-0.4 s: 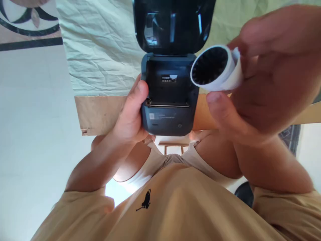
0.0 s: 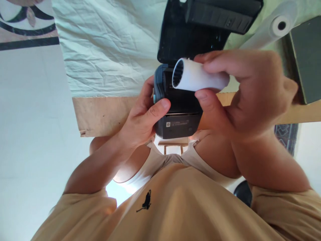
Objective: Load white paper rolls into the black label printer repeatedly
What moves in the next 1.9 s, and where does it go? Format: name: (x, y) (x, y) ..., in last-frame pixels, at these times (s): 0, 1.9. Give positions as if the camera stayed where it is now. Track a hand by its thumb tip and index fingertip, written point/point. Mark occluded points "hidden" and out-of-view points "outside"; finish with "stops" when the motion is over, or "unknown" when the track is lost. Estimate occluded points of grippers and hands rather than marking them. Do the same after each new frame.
black label printer: (180, 97) (178, 104)
left hand: (165, 90)/(168, 77) (171, 122)/(160, 73)

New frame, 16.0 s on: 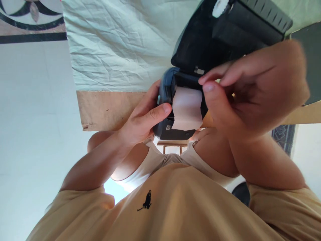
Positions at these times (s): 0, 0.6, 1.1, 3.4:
thick white paper roll with narrow core: (187, 102) (195, 106) (274, 49) (263, 50)
left hand: (170, 101)/(181, 81) (168, 96)/(179, 82) (168, 91)/(174, 86) (162, 88)/(172, 81)
right hand: (200, 88)/(200, 93) (196, 113)/(193, 87) (260, 52)/(268, 56) (190, 100)/(187, 87)

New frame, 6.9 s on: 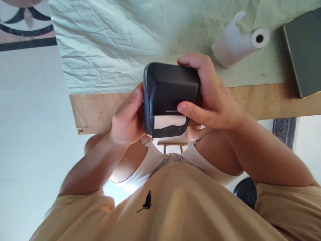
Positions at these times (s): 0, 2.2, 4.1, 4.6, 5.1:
black label printer: (171, 98) (169, 91) stops
thin white paper roll with wide core: hidden (174, 92) hidden (278, 22) (278, 22)
thick white paper roll with narrow core: (243, 46) (243, 46) (243, 46) (228, 61) (227, 59)
left hand: (139, 79)/(164, 86) (143, 80)/(166, 75) (147, 86)/(166, 81) (144, 90)/(167, 77) (145, 93)/(167, 80)
right hand: (177, 114)/(174, 68) (194, 85)/(192, 90) unknown

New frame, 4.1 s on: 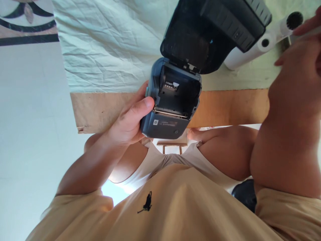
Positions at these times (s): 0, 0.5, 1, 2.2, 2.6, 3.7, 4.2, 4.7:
black label printer: (173, 94) (172, 93) (172, 94) (168, 92) (168, 93) (166, 91) (166, 92) (171, 95)
thick white paper roll with narrow core: (249, 52) (236, 64) (235, 61) hidden hidden hidden (162, 104) hidden
left hand: (152, 87)/(170, 81) (148, 91)/(171, 78) (149, 93)/(171, 81) (147, 86)/(166, 80) (148, 93)/(164, 82) (141, 97)/(157, 92) (159, 120)/(159, 88) (158, 120)/(159, 85)

